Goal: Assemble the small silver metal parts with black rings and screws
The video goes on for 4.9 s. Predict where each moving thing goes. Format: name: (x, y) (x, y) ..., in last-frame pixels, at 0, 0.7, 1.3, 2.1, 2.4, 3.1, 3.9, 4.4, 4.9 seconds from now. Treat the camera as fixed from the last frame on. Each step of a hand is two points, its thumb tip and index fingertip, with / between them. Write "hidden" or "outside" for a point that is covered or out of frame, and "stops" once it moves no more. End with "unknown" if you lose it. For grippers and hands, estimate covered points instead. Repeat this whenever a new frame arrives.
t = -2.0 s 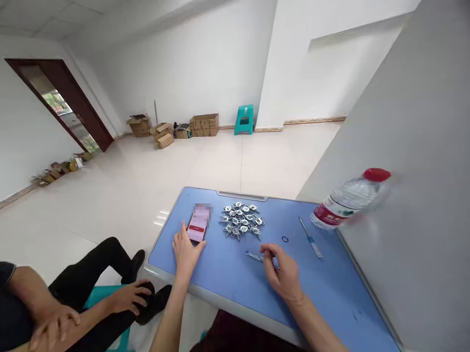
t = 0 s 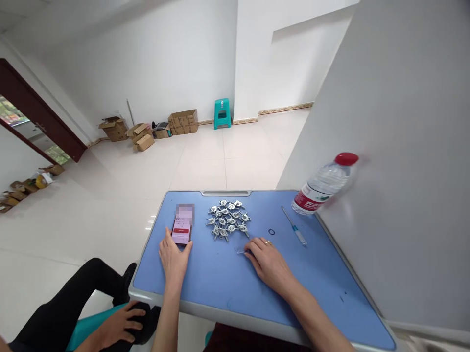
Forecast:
small clear-handled screwdriver: (244, 252) (286, 231) (274, 232) (251, 221) (248, 228) (241, 229) (245, 226) (248, 225) (239, 229)
small metal valve body: hidden hidden hidden hidden (213, 230) (219, 242) (217, 241) (216, 240) (226, 246)
left hand: (187, 240)/(166, 227) (251, 239)/(255, 226) (224, 233)/(225, 216) (208, 225)/(213, 216) (216, 233)/(218, 224) (219, 245)/(227, 236) (224, 221)/(220, 210) (211, 248)/(217, 228) (229, 248)/(229, 243)
right hand: (247, 250)/(245, 254) (283, 228)/(277, 230) (268, 226)/(265, 227) (253, 206)/(250, 213) (249, 210)/(245, 218) (240, 214)/(239, 218) (235, 198)/(231, 204) (250, 207)/(244, 214) (234, 221)/(232, 213)

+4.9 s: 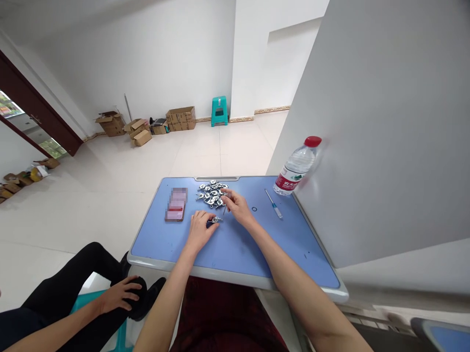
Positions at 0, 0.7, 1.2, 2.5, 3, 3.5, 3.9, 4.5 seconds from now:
small clear-handled screwdriver: (225, 204) (219, 207) stops
right hand: (221, 197)/(220, 192) (219, 203)/(215, 200) (216, 206)/(207, 199) (219, 204)/(211, 200) (220, 203)/(211, 197) stops

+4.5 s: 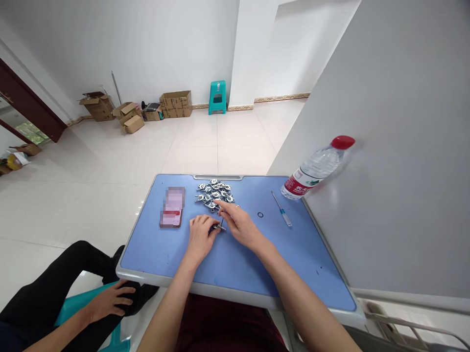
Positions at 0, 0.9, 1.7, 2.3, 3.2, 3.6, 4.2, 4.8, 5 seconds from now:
right hand: (224, 214)/(213, 201) (222, 214)/(212, 204) (223, 214)/(213, 203) (229, 212)/(221, 197) (227, 218)/(224, 220) (244, 222)/(243, 227) (228, 205)/(225, 216) (218, 216)/(212, 217) (216, 216)/(212, 211)

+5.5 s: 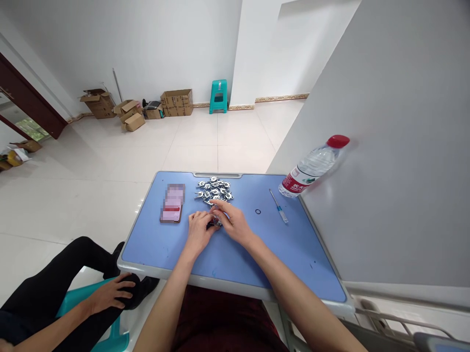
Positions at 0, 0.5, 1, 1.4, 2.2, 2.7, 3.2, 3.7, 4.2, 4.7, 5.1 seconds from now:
small clear-handled screwdriver: (217, 212) (217, 212) hidden hidden hidden (216, 215) (215, 214) (217, 213) (221, 221) hidden hidden
right hand: (217, 210)/(208, 204) (217, 211)/(211, 203) (214, 215)/(205, 205) (215, 214)/(206, 206) (215, 215)/(205, 206) (219, 214)/(205, 204) (217, 213)/(207, 203) (220, 213)/(209, 201) (220, 222)/(215, 223) (219, 222)/(217, 226) (221, 218)/(218, 221)

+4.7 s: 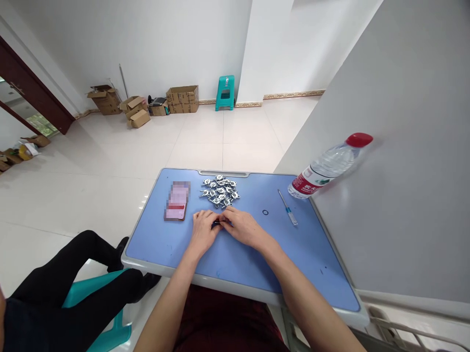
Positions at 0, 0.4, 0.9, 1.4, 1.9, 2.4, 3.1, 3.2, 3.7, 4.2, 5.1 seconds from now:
silver ring-shaped cover plate: hidden hidden (226, 220) (227, 223) (240, 211) (253, 207) stops
small silver valve lever: hidden hidden hidden hidden hidden hidden hidden hidden (224, 222) (225, 218) (221, 212)
left hand: (219, 223)/(222, 223) (224, 224)/(224, 222) (224, 223)/(225, 220) (225, 226)/(227, 222) (225, 225)/(227, 221) (225, 225)/(227, 222) (225, 226)/(227, 222) (225, 226)/(227, 221) (224, 225)/(226, 224) (222, 223)/(226, 219) (218, 217)/(220, 212)
right hand: (225, 221)/(223, 225) (226, 217)/(223, 220) (252, 219)/(248, 223) (232, 220)/(230, 224) (243, 208)/(242, 213) (257, 206)/(256, 209) (246, 217)/(242, 221) (244, 216)/(239, 219) (230, 222)/(225, 225) (230, 219)/(229, 225) (222, 218)/(223, 221)

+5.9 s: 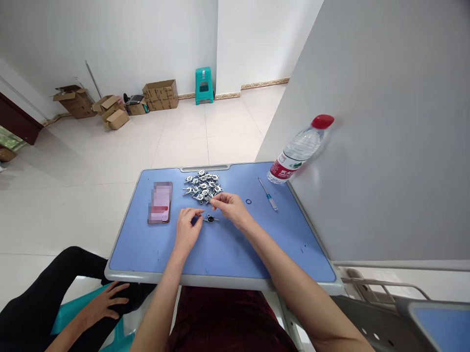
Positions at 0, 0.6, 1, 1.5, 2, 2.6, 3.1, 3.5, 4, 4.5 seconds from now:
small metal valve body: (210, 219) (209, 220) (210, 218) (210, 219) (210, 219) (210, 219) (209, 219) (210, 219) (210, 221) (185, 207)
black rubber ring: (248, 201) (248, 201) (248, 201) (248, 201) (248, 201) (237, 213) (238, 211) hidden hidden hidden
small silver valve lever: (210, 198) (222, 198) (242, 194) (231, 188) stops
left hand: (200, 218)/(205, 213) (209, 223)/(211, 218) (208, 222)/(210, 218) (208, 222)/(211, 218) (208, 222)/(210, 218) (208, 222)/(210, 218) (208, 222)/(211, 218) (208, 223)/(210, 218) (209, 223)/(211, 221) (186, 209)/(186, 207)
right hand: (209, 201)/(212, 204) (225, 197)/(223, 200) (247, 192)/(243, 194) (237, 188)/(232, 186) (252, 199)/(248, 198) (242, 209)/(241, 214) (236, 199)/(233, 197) (234, 207)/(230, 210) (227, 212)/(223, 215) (229, 199)/(225, 202)

